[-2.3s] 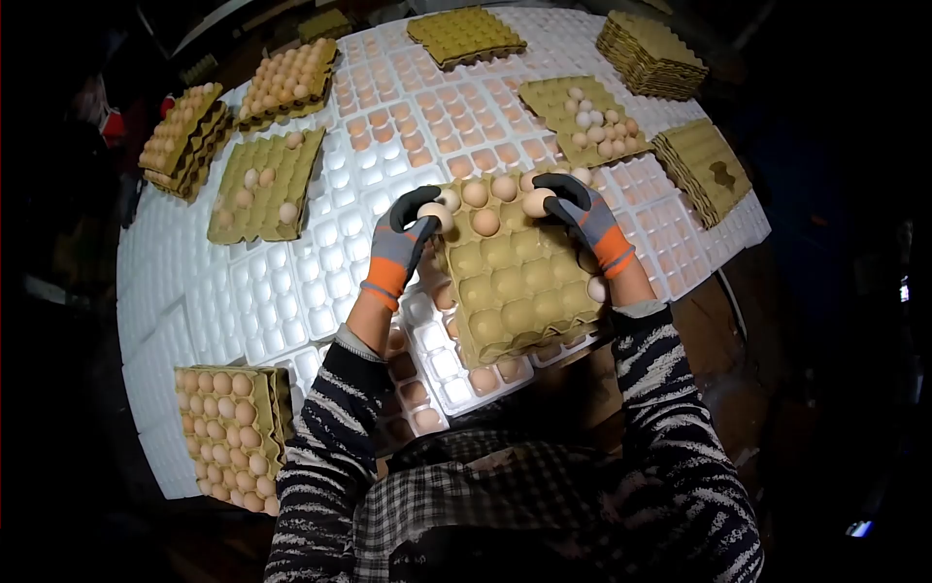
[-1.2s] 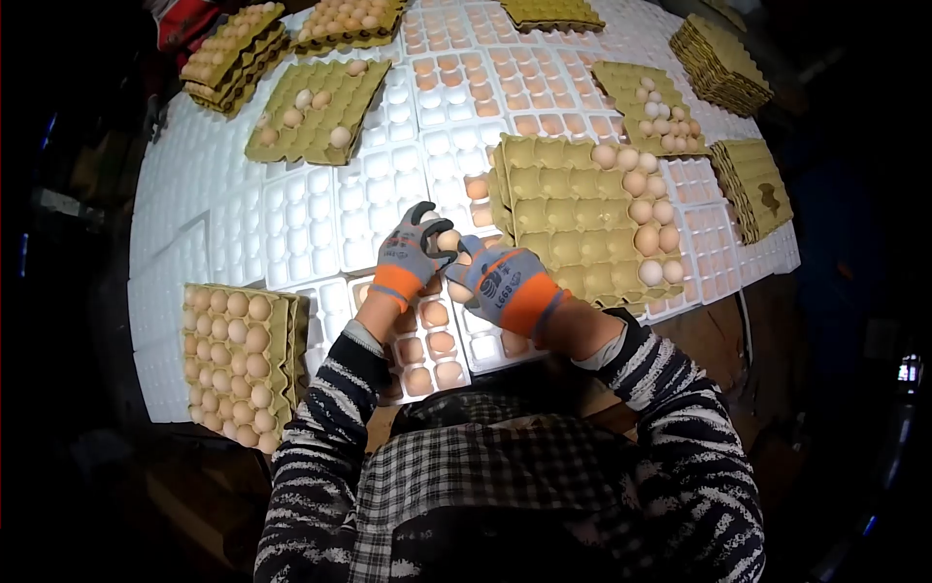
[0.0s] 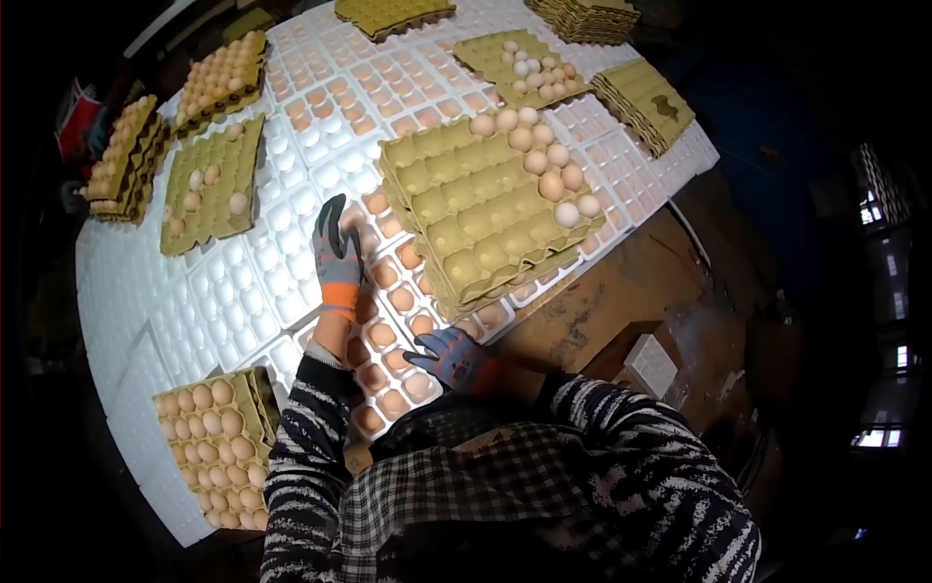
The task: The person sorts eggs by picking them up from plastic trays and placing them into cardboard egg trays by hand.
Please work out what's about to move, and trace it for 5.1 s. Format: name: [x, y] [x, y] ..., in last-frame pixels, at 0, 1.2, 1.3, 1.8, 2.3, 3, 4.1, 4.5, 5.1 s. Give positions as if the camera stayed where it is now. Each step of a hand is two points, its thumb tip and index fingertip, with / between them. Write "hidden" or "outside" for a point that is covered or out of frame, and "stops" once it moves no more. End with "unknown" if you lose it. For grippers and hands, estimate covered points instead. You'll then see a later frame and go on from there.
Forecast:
handful of eggs: hidden [539, 148] [538, 136] [426, 175] [290, 318] hidden hidden hidden hidden
handful of eggs: [578, 210] [606, 142] [576, 151] [577, 141] [318, 288] hidden hidden hidden hidden
handful of eggs: hidden hidden hidden [493, 122] [493, 122] [493, 122] [509, 116] [473, 96] [278, 260]
handful of eggs: hidden hidden hidden [533, 123] [533, 123] [533, 123] [573, 105] [530, 116] [302, 212]
left hand: [352, 230]/[343, 201] [543, 163]/[552, 129] [534, 159]/[553, 144] [426, 168]/[434, 152] [298, 330]/[274, 316] [303, 253]/[299, 232] [512, 130]/[496, 113] [474, 83]/[475, 78] [281, 262]/[267, 254]
right hand: [435, 368]/[411, 349] [604, 144]/[593, 122] [576, 166]/[561, 137] [575, 154]/[563, 130] [317, 302]/[317, 272] [310, 254]/[306, 230] [579, 115]/[568, 90] [539, 120]/[533, 102] [304, 214]/[301, 202]

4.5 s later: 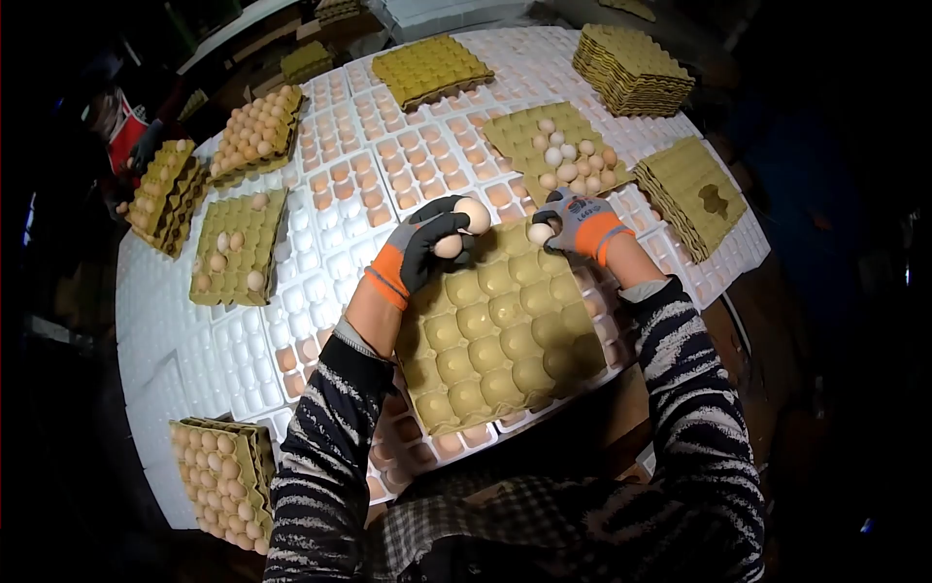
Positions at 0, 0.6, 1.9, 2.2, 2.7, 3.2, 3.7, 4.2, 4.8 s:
cardboard egg tray: [495, 324] [495, 324] [499, 324] [696, 173] [696, 185] stops
handful of eggs: [462, 227] [284, 346] hidden hidden hidden hidden hidden hidden hidden
handful of eggs: [542, 233] [305, 311] hidden hidden hidden hidden hidden hidden hidden
handful of eggs: hidden hidden hidden hidden hidden [457, 411] [409, 406] [413, 357] [349, 329]
handful of eggs: hidden hidden hidden hidden hidden hidden [496, 383] [463, 339] [378, 233]
left hand: [459, 218]/[468, 201] [287, 349]/[276, 336] [312, 324]/[297, 303] [309, 323]/[296, 303] [340, 380]/[321, 357] [461, 437]/[455, 405] [436, 417]/[427, 372] [415, 367]/[420, 333] [367, 332]/[345, 309]
right hand: [549, 242]/[548, 216] [304, 316]/[306, 299] [424, 354]/[411, 313] [657, 236]/[639, 191] [673, 203]/[667, 186] [501, 412]/[486, 389] [479, 394]/[464, 367] [474, 360]/[463, 333] [383, 243]/[377, 216]

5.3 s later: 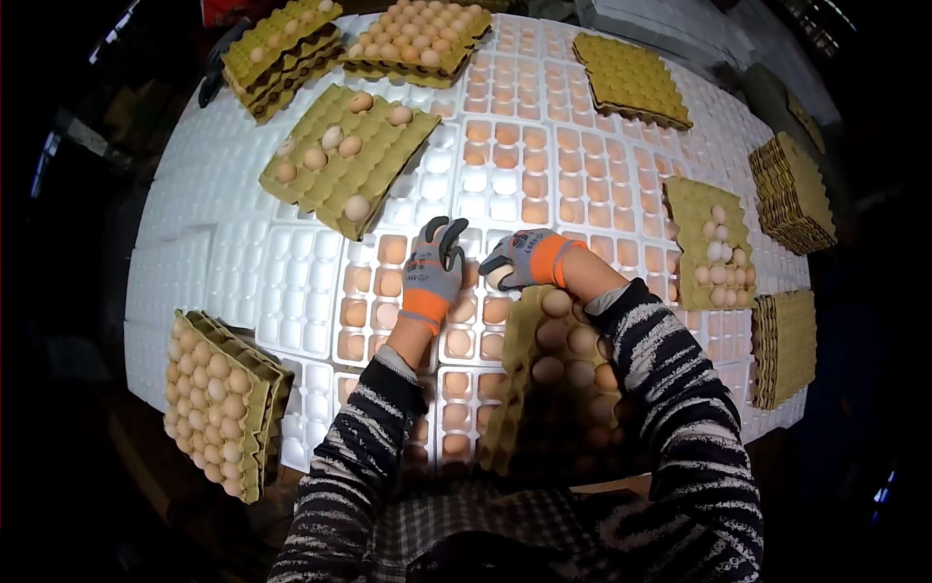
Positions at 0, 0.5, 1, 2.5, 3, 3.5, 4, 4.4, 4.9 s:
handful of eggs: hidden hidden [553, 333] [474, 207] [429, 211] hidden hidden hidden hidden
handful of eggs: hidden hidden [581, 339] [502, 207] [466, 177] hidden hidden hidden hidden
handful of eggs: hidden hidden hidden hidden hidden hidden [620, 348] [607, 297] [620, 364]
handful of eggs: hidden hidden hidden hidden hidden hidden [639, 349] [703, 339] [665, 367]
left hand: [459, 258]/[458, 227] [442, 202]/[446, 180] [552, 347]/[566, 315] [473, 219]/[471, 191] [418, 213]/[413, 182] [443, 210]/[447, 180] [617, 360]/[627, 335] [602, 306]/[623, 283] [605, 384]/[626, 361]
right hand: [504, 284]/[489, 273] [501, 241]/[488, 217] [582, 356]/[584, 333] [506, 212]/[506, 189] [457, 168]/[452, 159] [628, 220]/[624, 189] [645, 358]/[644, 339] [696, 342]/[692, 315] [662, 383]/[660, 349]

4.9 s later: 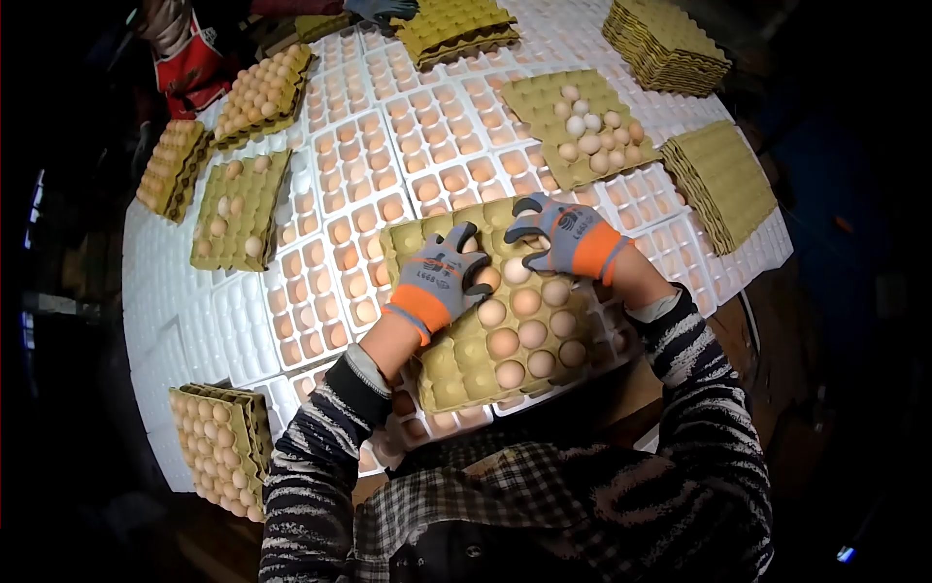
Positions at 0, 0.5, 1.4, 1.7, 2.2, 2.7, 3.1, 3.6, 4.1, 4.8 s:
handful of eggs: [478, 262] [342, 324] [222, 320] hidden hidden hidden hidden hidden hidden hidden
handful of eggs: [527, 245] [442, 258] [237, 323] [246, 335] hidden hidden hidden hidden hidden hidden
handful of eggs: hidden hidden hidden hidden hidden [503, 386] [493, 349] [429, 327] [494, 303] [219, 367]
handful of eggs: hidden hidden hidden hidden hidden [590, 363] [537, 333] [524, 299] [552, 325] [259, 356]
left hand: [471, 287]/[484, 258] [345, 331]/[358, 299] [214, 315]/[218, 306] [216, 296]/[218, 280] [236, 291]/[239, 269] [498, 414]/[506, 382] [497, 360]/[498, 330] [418, 314]/[441, 292] [489, 317]/[487, 295] [219, 373]/[216, 356]
right hand: [532, 261]/[513, 231] [439, 257]/[433, 241] [238, 329]/[238, 320] [238, 317]/[229, 308] [409, 374]/[395, 352] [596, 378]/[603, 348] [541, 348]/[539, 322] [535, 299]/[533, 290] [541, 341]/[536, 311] [268, 361]/[258, 349]

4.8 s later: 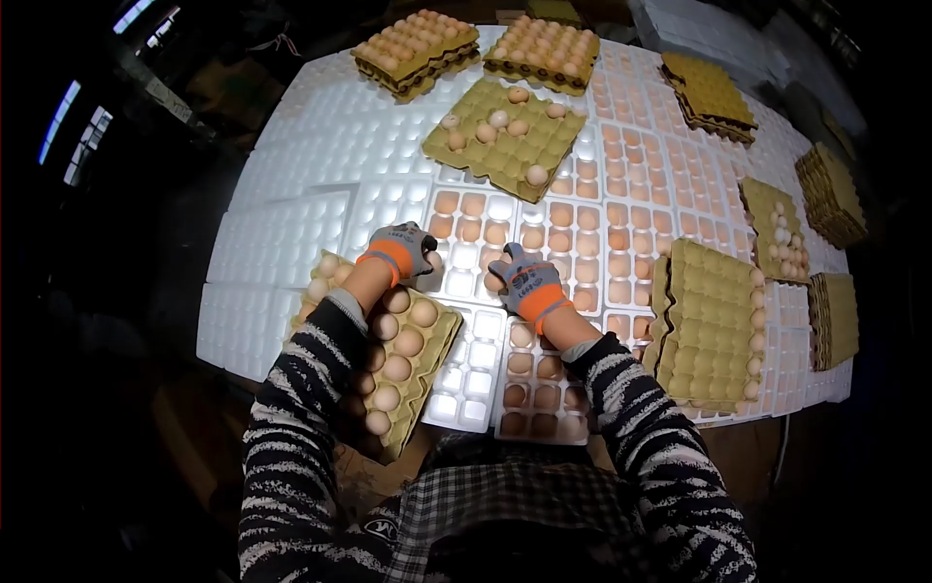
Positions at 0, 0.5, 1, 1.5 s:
handful of eggs: [495, 277] [455, 270] hidden hidden
left hand: [431, 269]/[429, 249] [440, 266]/[443, 244] [497, 208]/[494, 198] [587, 248]/[579, 243]
right hand: [507, 287]/[497, 270] [450, 250]/[450, 240] [548, 308]/[555, 277] [743, 391]/[756, 381]

